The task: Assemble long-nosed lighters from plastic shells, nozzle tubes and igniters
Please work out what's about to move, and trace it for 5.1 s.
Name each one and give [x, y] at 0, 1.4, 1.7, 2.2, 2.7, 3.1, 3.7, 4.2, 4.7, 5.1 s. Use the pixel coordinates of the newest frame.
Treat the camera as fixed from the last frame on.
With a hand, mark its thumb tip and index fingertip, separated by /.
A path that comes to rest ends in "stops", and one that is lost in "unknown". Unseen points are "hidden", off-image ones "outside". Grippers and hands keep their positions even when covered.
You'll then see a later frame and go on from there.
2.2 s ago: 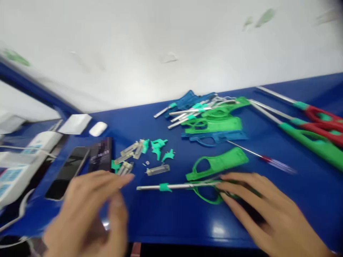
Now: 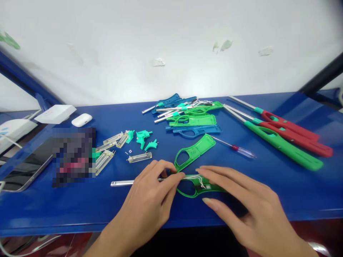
green lighter shell with metal nozzle tube: [189, 184] [195, 183] [194, 182] [189, 177] stops
clear plastic fuel tank: [140, 157] [140, 157] [140, 157] [140, 157] [140, 157] [141, 159] [201, 160] [200, 192] [194, 193] [192, 193]
tiny white ring fitting: [130, 151] [130, 151] [130, 151] [130, 151] hidden hidden hidden [182, 190] [180, 191] [176, 194]
left hand: [173, 180]/[187, 176] [184, 190]/[191, 183] [184, 190]/[191, 182] [116, 157]/[122, 152] [123, 152]/[129, 155] [133, 157]/[131, 153] [154, 172]/[159, 176] [181, 188]/[186, 190] [177, 187]/[173, 193] [175, 184]/[153, 198]
right hand: [207, 192]/[197, 174] [211, 187]/[202, 180] [223, 177]/[212, 171] [221, 174]/[213, 165] [153, 164]/[140, 157] [146, 155]/[145, 158] [199, 166]/[192, 154] [201, 193]/[192, 187] [201, 195]/[187, 186] [203, 193]/[185, 186]

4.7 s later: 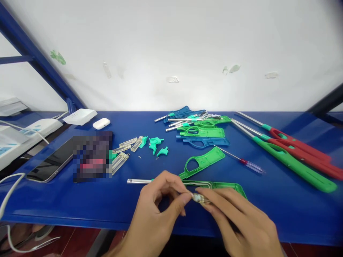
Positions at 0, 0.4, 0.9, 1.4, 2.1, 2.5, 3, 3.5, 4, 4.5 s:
green lighter shell with metal nozzle tube: [197, 187] [197, 187] [197, 187] [197, 187] [197, 187] [197, 187] [203, 186] [202, 190] stops
clear plastic fuel tank: [205, 201] [202, 200] [199, 201] [200, 204] [190, 196] [203, 196] [234, 185] [234, 186] [231, 190] [231, 192]
tiny white ring fitting: [192, 196] [189, 197] [187, 198] [187, 201] [179, 193] hidden hidden hidden hidden hidden
left hand: [189, 192]/[185, 197] [188, 188]/[166, 200] [187, 187]/[167, 202] [189, 193]/[172, 216] [179, 189]/[159, 192] [180, 190]/[170, 198] [198, 173]/[207, 175] [194, 183]/[204, 180] [188, 185]/[204, 183] [191, 186]/[203, 188]
right hand: [212, 202]/[197, 193] [213, 201]/[196, 192] [216, 203]/[195, 195] [219, 204]/[195, 194] [207, 204]/[191, 189] [216, 199]/[205, 189] [229, 184]/[223, 182] [231, 185]/[225, 182] [229, 190]/[223, 188] [229, 192]/[219, 187]

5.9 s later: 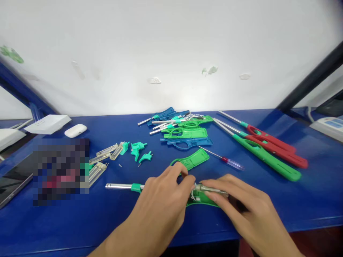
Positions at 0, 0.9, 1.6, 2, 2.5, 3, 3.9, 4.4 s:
left hand: [182, 184]/[192, 186] [186, 191]/[191, 194] [182, 190]/[191, 190] [179, 191]/[192, 192] [178, 190]/[191, 191] [179, 193]/[193, 193] [181, 192]/[192, 189] [178, 195]/[192, 197]
right hand: [208, 191]/[201, 186] [209, 196]/[199, 190] [215, 196]/[201, 189] [215, 199]/[202, 193] [216, 197]/[206, 193] [219, 199]/[205, 195] [216, 195]/[205, 191] [214, 199]/[203, 192]

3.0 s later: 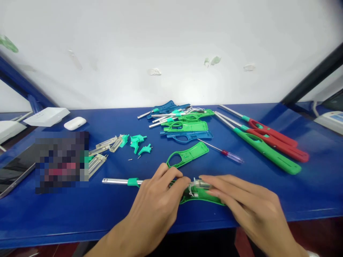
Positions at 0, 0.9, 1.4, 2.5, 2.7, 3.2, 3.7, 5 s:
teal plastic trigger: [145, 149] [145, 149] [145, 149] [145, 149] [145, 149] [145, 149] [143, 150] [179, 190]
left hand: [177, 184]/[190, 184] [180, 183]/[190, 181] [176, 186]/[190, 188] [168, 185]/[183, 183] [164, 186]/[184, 184] [154, 176]/[170, 168] [142, 153]/[144, 146] [157, 186]/[178, 184]
right hand: [216, 190]/[202, 185] [214, 186]/[203, 182] [212, 189]/[201, 183] [211, 182]/[202, 180] [212, 183]/[201, 181] [211, 187]/[201, 178] unknown

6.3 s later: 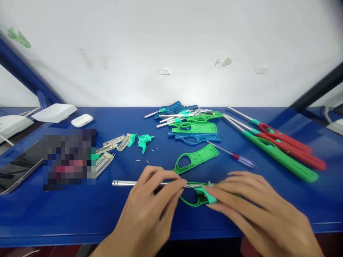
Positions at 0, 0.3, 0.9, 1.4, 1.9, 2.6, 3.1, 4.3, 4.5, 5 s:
green lighter shell with metal nozzle tube: [193, 192] [193, 192] [190, 190] [189, 188] [189, 189] [190, 187] [197, 186] [192, 186] stops
clear plastic fuel tank: hidden hidden hidden hidden hidden hidden [219, 179] [213, 178] stops
teal plastic trigger: [207, 196] [204, 196] [195, 193] [192, 188] [193, 189] [193, 191] [200, 185] [193, 187] stops
left hand: [176, 187]/[188, 184] [176, 189]/[187, 192] [173, 195]/[187, 196] [174, 192]/[189, 189] [175, 193]/[189, 190] [175, 193]/[188, 185] [195, 192]/[206, 189] [187, 190]/[196, 184] [187, 191]/[197, 184] [187, 193]/[198, 184]
right hand: [226, 204]/[208, 200] [219, 204]/[203, 200] [213, 199]/[197, 197] [210, 193]/[193, 191] [208, 200]/[190, 189] [212, 196]/[191, 190] [223, 192]/[217, 192] [209, 186]/[203, 187] [210, 185]/[205, 188] [214, 183]/[206, 188]

